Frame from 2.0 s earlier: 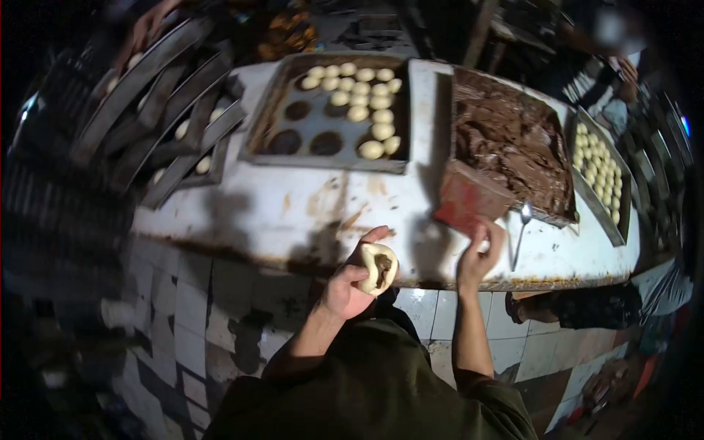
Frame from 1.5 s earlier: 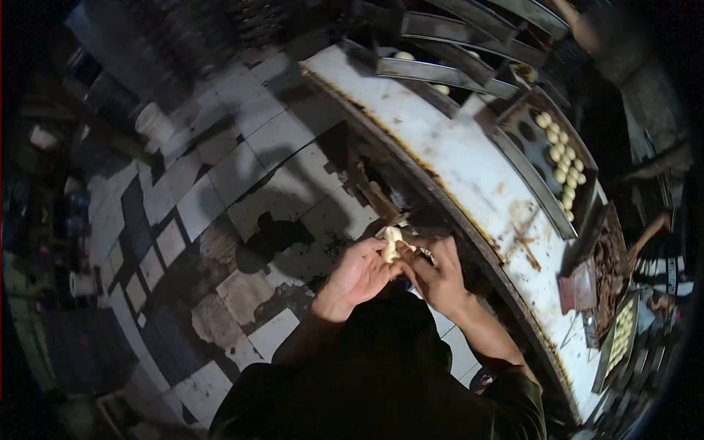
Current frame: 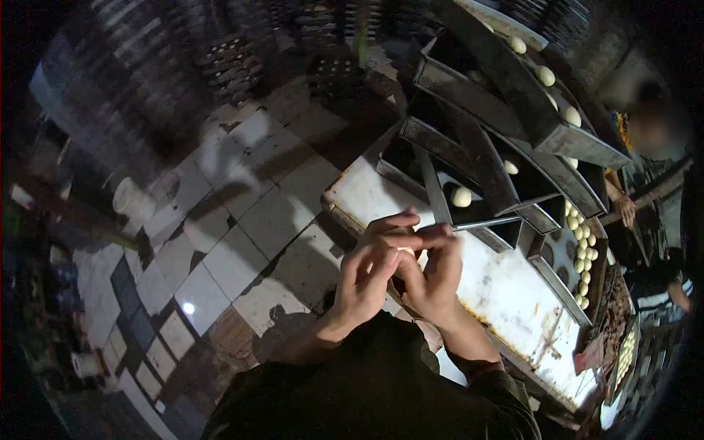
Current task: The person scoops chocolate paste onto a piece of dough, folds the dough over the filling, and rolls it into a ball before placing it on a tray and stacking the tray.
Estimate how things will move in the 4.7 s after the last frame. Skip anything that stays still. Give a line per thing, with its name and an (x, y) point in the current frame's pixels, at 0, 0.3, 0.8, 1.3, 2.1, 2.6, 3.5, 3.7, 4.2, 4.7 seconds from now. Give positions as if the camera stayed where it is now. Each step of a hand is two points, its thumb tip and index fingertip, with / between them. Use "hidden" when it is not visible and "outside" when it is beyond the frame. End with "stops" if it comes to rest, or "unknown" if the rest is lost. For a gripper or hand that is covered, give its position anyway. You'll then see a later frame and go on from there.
metal spoon: (592, 380) (592, 380) (592, 380) (592, 380) (592, 380) (592, 380) (592, 380) (592, 380) (595, 376) (610, 358)
piece of dough: (404, 253) (374, 206) (483, 259) (514, 277) (610, 112) (602, 133) stops
piece of dough: hidden hidden hidden hidden hidden hidden (525, 337) (547, 352) (582, 376) (609, 382)
left hand: (395, 246)/(411, 239) (361, 184)/(376, 180) (468, 249)/(477, 248) (529, 294)/(523, 287) (444, 241)/(478, 267) (535, 257)/(532, 264) (521, 322)/(522, 324) (539, 367)/(543, 362) (586, 367)/(586, 365) (607, 388)/(610, 377)
right hand: (392, 256)/(411, 242) (358, 226)/(378, 214) (468, 254)/(494, 253) (530, 258)/(546, 256) (607, 115)/(609, 109) (619, 115)/(622, 116) (521, 362)/(526, 352) (559, 372)/(561, 370) (594, 379)/(601, 381) (616, 361)/(617, 357)

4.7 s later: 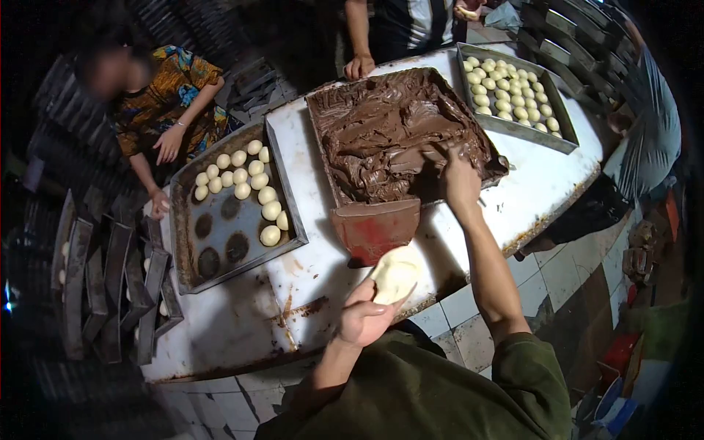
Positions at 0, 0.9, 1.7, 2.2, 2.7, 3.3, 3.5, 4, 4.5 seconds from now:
metal spoon: (449, 159) (402, 202) (445, 223) stops
piece of dough: (395, 275) (360, 230) (317, 350) (239, 429) (191, 414) (151, 377) (149, 376) (80, 340) (31, 296)
left hand: (382, 305)/(399, 254) (335, 232)/(349, 216) (298, 377)/(279, 344) outside/(217, 439) (169, 435)/(159, 422) (122, 391)/(123, 381) (124, 392)/(120, 385) (94, 396)/(94, 385) (87, 397)/(84, 373)
right hand: (449, 161)/(447, 151) (420, 212)/(408, 197) (292, 337)/(291, 347) outside (172, 430)/(171, 424) (138, 396)/(135, 391) (120, 385)/(121, 382) (104, 400)/(98, 393) (32, 303)/(27, 295)

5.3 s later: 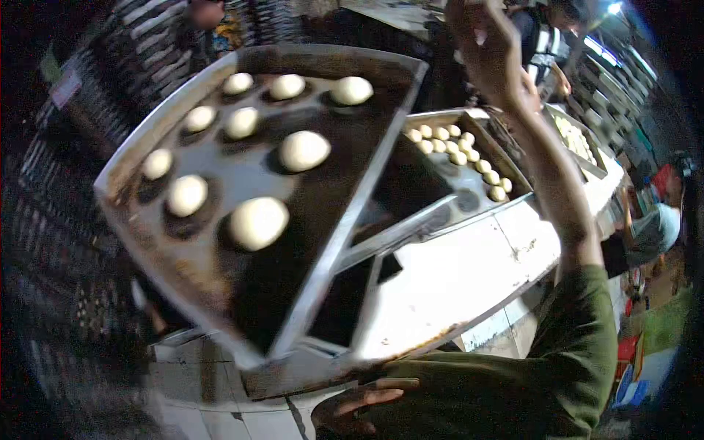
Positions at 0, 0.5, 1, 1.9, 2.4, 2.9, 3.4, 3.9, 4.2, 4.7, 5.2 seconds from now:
metal spoon: (571, 202) (571, 202) (571, 202) (565, 168) (567, 186) (571, 193) (574, 203) stops
piece of dough: hidden (447, 158) (498, 174) (588, 215) (574, 183) (576, 210) (549, 320) (511, 395) (484, 409) (451, 379) (365, 401)
left hand: (367, 410)/(394, 365) (495, 311)/(487, 287) (540, 302)/(536, 287) (591, 221)/(585, 210) (578, 176)/(575, 173) (585, 208)/(571, 194) (559, 326)/(556, 310) (518, 410)/(513, 405) (491, 424)/(483, 418) (458, 398)/(453, 382) (365, 437)/(350, 414)
right hand: (445, 22)/(447, 22) (443, 157)/(445, 151) (555, 270)/(552, 265) (578, 167)/(575, 162) (586, 182)/(584, 173) (576, 198)/(578, 186) (564, 321)/(567, 313) (524, 403)/(525, 398) (501, 407)/(502, 406) (461, 385)/(461, 376) (366, 425)/(370, 417)

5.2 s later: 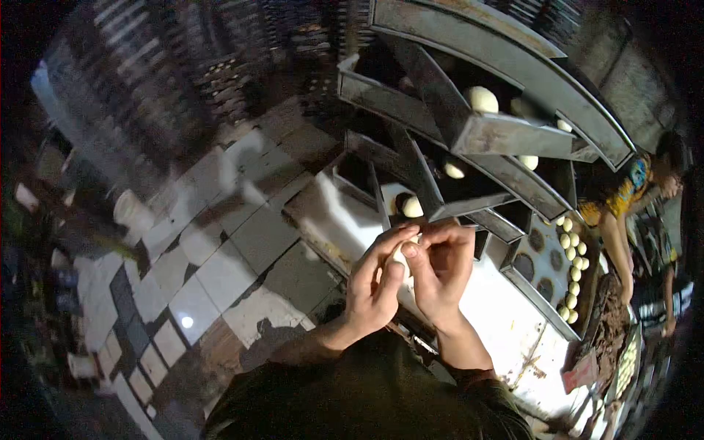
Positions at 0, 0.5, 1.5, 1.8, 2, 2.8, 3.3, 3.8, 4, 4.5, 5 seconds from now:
metal spoon: (583, 397) (583, 397) (583, 397) (583, 397) (583, 397) (583, 397) (583, 397) (594, 394) (594, 392) (609, 368) (601, 390)
piece of dough: (403, 255) (316, 148) (444, 23) stops
piece of dough: hidden hidden hidden hidden (575, 275) (540, 362) (500, 421) (584, 428) (578, 407) (599, 391) (611, 380)
piece of dough: hidden hidden hidden hidden hidden (536, 321) (559, 307) stops
left hand: (394, 251)/(406, 228) (276, 125)/(320, 112) (272, 157)/(322, 127) (400, 288)/(427, 284) (434, 330)/(453, 319) (547, 369)/(550, 358) (497, 413)/(505, 405) (579, 431)/(584, 419) (573, 415)/(577, 403) (601, 387)/(602, 382) (611, 391)/(616, 361)
right hand: (405, 246)/(415, 245) (292, 162)/(310, 135) outside (599, 228)/(600, 226) (576, 272)/(580, 272) (573, 356)/(576, 352) (562, 377)/(556, 376) (598, 398)/(602, 398) (595, 401)/(603, 395) (612, 370)/(609, 370) (588, 399)/(603, 387)

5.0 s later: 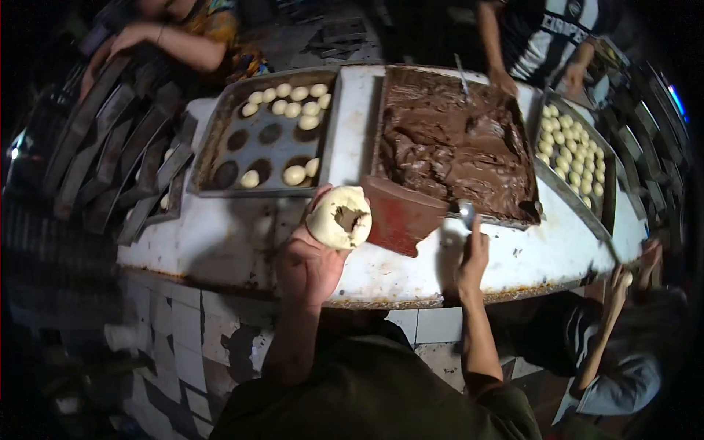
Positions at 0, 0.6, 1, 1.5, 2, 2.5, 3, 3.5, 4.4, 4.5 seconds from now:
metal spoon: (470, 221) (456, 246) stops
piece of dough: (339, 218) (187, 340) (132, 352) (103, 295) (93, 263) (75, 228) (62, 192) (54, 157) hidden hidden
piece of dough: (250, 179) (250, 179) (250, 179) (250, 179) (250, 179) (250, 179) (250, 179) (250, 179) (148, 265) (171, 267)
left hand: (315, 245)/(320, 180) (187, 334)/(181, 315) (125, 349)/(122, 338) (94, 291)/(95, 286) (84, 264)/(88, 256) (68, 244)/(71, 241) (56, 239)/(57, 242) (66, 256)/(70, 248) (144, 261)/(149, 253) (173, 287)/(174, 278)
right hand: (467, 246)/(478, 214) (190, 357)/(182, 346) (136, 362)/(126, 354) (108, 306)/(103, 298) (92, 264)/(89, 256) (75, 253)/(75, 247) (36, 154)/(31, 147) (49, 150)/(52, 144) (142, 259)/(146, 259) (143, 274)/(146, 266)

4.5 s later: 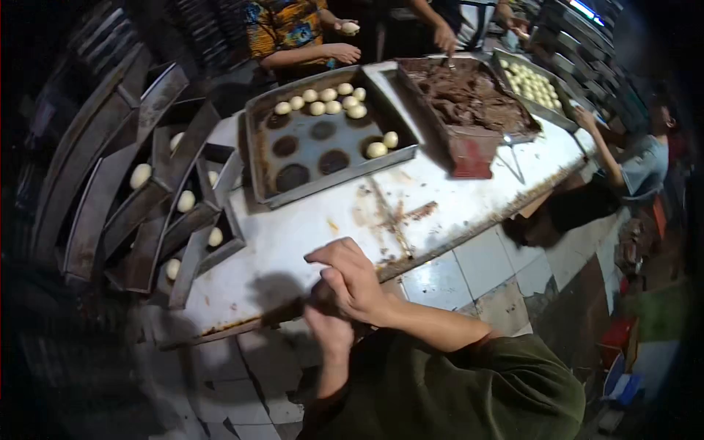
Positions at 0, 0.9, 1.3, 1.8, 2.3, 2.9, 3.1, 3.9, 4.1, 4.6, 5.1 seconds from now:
metal spoon: (514, 156) (487, 149) (492, 108) (506, 112) (506, 136) (512, 166) (512, 166) (512, 166) (512, 166) hidden hidden
piece of dough: (314, 270) (480, 198) (497, 172) (484, 128) (457, 140) (382, 305) (333, 343) (217, 348) (209, 341) (181, 361) (178, 352)
left hand: (331, 288)/(328, 277) (500, 190)/(495, 177) (508, 152)/(502, 145) (493, 106)/(493, 106) (476, 125)/(469, 111) (381, 309)/(351, 285) (315, 377)/(302, 353) (186, 363)/(173, 353) (176, 351)/(178, 343) (146, 384)/(150, 377) (140, 382)/(132, 366)
right hand: (328, 260)/(317, 254) (500, 157)/(494, 135) (500, 106)/(492, 102) (522, 105)/(516, 100) (514, 146)/(511, 126) (391, 311)/(385, 299) (353, 375)/(346, 372) (197, 356)/(193, 349) (198, 363)/(185, 357) (160, 389)/(148, 383) (137, 372)/(137, 363)

